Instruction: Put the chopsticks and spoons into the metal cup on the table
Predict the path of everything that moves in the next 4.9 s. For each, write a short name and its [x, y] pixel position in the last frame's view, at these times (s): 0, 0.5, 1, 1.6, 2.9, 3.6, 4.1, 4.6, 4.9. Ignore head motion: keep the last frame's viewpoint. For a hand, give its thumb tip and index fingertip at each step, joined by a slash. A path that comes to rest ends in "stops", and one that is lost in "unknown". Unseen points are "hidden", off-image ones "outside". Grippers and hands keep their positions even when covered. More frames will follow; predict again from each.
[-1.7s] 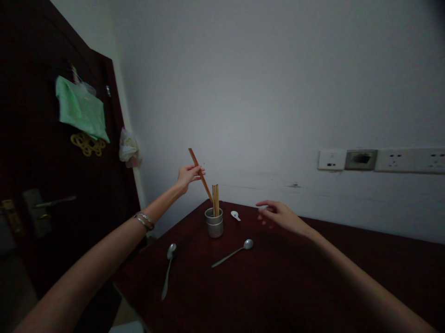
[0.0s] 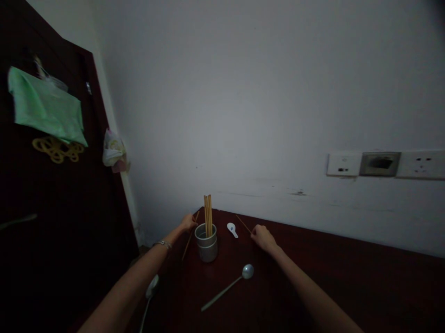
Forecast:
light wooden chopstick: hidden hidden hidden [206, 217] [182, 192] [180, 242] [179, 252] [179, 254] [180, 255]
light wooden chopstick: hidden hidden hidden [211, 217] [245, 221] [261, 258] [255, 259] stops
right hand: [254, 235]/[253, 235] [253, 237]/[253, 237] [245, 226]/[243, 228] [216, 221]/[214, 214] [244, 225]/[245, 226] [266, 262]/[264, 262] [256, 262]/[256, 261] [256, 255]/[257, 256] [255, 245]/[256, 249]

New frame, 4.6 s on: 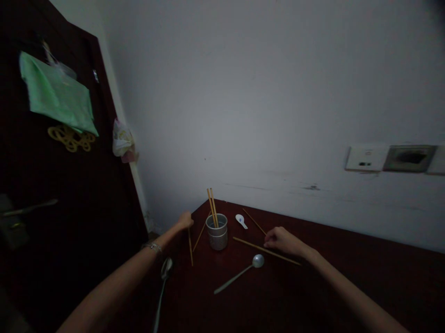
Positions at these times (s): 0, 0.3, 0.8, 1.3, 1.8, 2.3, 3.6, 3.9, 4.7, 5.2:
light wooden chopstick: [211, 208] [211, 208] [212, 206] [223, 181] [245, 190] [233, 179] [206, 210] [200, 213] stops
light wooden chopstick: [214, 208] [214, 208] [215, 205] [227, 181] [249, 189] [255, 195] [279, 228] stops
metal cup: [218, 232] [218, 232] [218, 232] [218, 232] [218, 232] [218, 232] [218, 232] [218, 232] [222, 212] [223, 212]
right hand: [266, 245]/[267, 247] [266, 236]/[266, 240] [265, 231]/[265, 235] [246, 196]/[242, 196] [244, 194]/[242, 199] [253, 202]/[252, 204] [280, 230]/[280, 231] [292, 230]/[291, 232] [354, 258]/[349, 263] [353, 257]/[348, 262]

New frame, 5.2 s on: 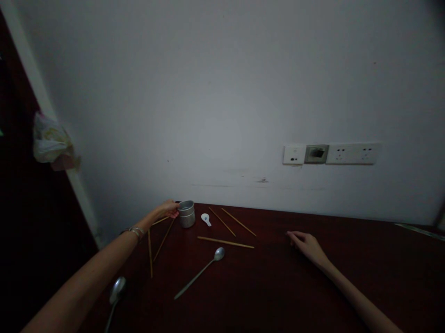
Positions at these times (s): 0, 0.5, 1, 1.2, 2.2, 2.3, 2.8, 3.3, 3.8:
right hand: [288, 233]/[287, 238] [288, 232]/[286, 238] [305, 244]/[299, 237] [340, 269]/[333, 254] [357, 297]/[351, 280] stops

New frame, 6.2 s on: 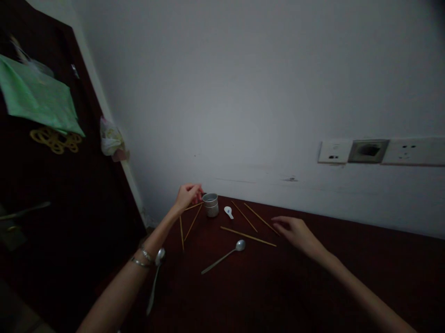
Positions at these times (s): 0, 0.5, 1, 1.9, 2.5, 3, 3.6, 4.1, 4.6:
brown wooden chopstick: [244, 216] [244, 216] [245, 216] [245, 217] [245, 218] [245, 207] [257, 230] [319, 294] [343, 323]
light wooden chopstick: [181, 232] [181, 232] [181, 233] [180, 235] [180, 234] [173, 213] [228, 238] [305, 288] [336, 318]
left hand: [202, 186]/[204, 194] [181, 219]/[178, 222] unknown
right hand: [277, 224]/[271, 221] [247, 211]/[246, 211] [242, 214]/[243, 213] [244, 214]/[243, 215] [244, 214]/[243, 216] [245, 207]/[244, 207] [253, 221]/[252, 220] [310, 272]/[308, 270] [331, 299]/[330, 296]

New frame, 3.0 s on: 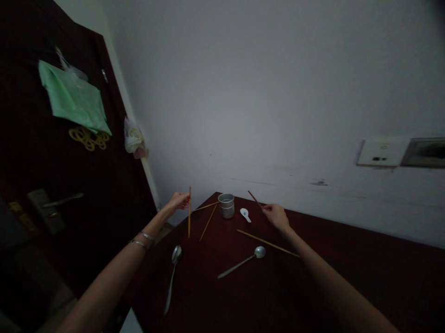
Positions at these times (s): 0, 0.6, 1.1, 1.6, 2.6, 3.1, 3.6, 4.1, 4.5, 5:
brown wooden chopstick: [264, 210] [284, 239] [369, 326] outside outside outside outside outside outside outside
light wooden chopstick: [190, 212] [253, 247] [350, 317] outside outside outside outside outside outside outside
left hand: [192, 196]/[190, 200] [250, 209]/[249, 214] [329, 254]/[328, 258] [366, 283]/[363, 289] [361, 286]/[361, 297] [353, 286]/[336, 280] [323, 289]/[311, 286] [313, 298]/[301, 288] [316, 301]/[303, 291] [315, 301]/[304, 289]
right hand: [264, 210]/[263, 210] [279, 228]/[277, 226] [356, 299]/[352, 295] outside outside outside outside outside outside/[357, 328] [363, 331]/[353, 318]

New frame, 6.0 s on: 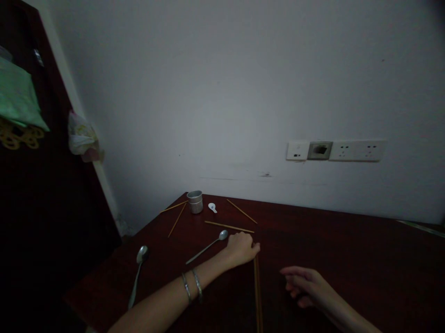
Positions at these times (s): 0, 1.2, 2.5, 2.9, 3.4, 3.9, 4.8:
light wooden chopstick: [229, 227] [232, 228] [277, 242] [294, 272] [298, 285] [295, 280] [287, 290]
light wooden chopstick: [242, 211] [241, 210] [281, 242] [299, 273] [303, 287] [300, 281] [293, 294]
left hand: [259, 244]/[250, 249] [215, 223]/[216, 223] [248, 222]/[254, 220] [266, 239]/[272, 236] [275, 247]/[282, 243] [283, 235]/[283, 240] [288, 249]/[281, 252]
right hand: [285, 277]/[280, 273] [238, 211]/[240, 211] [274, 232]/[272, 233] [291, 255]/[285, 254] [297, 272]/[291, 266] [295, 270]/[293, 265] [286, 283]/[290, 278]

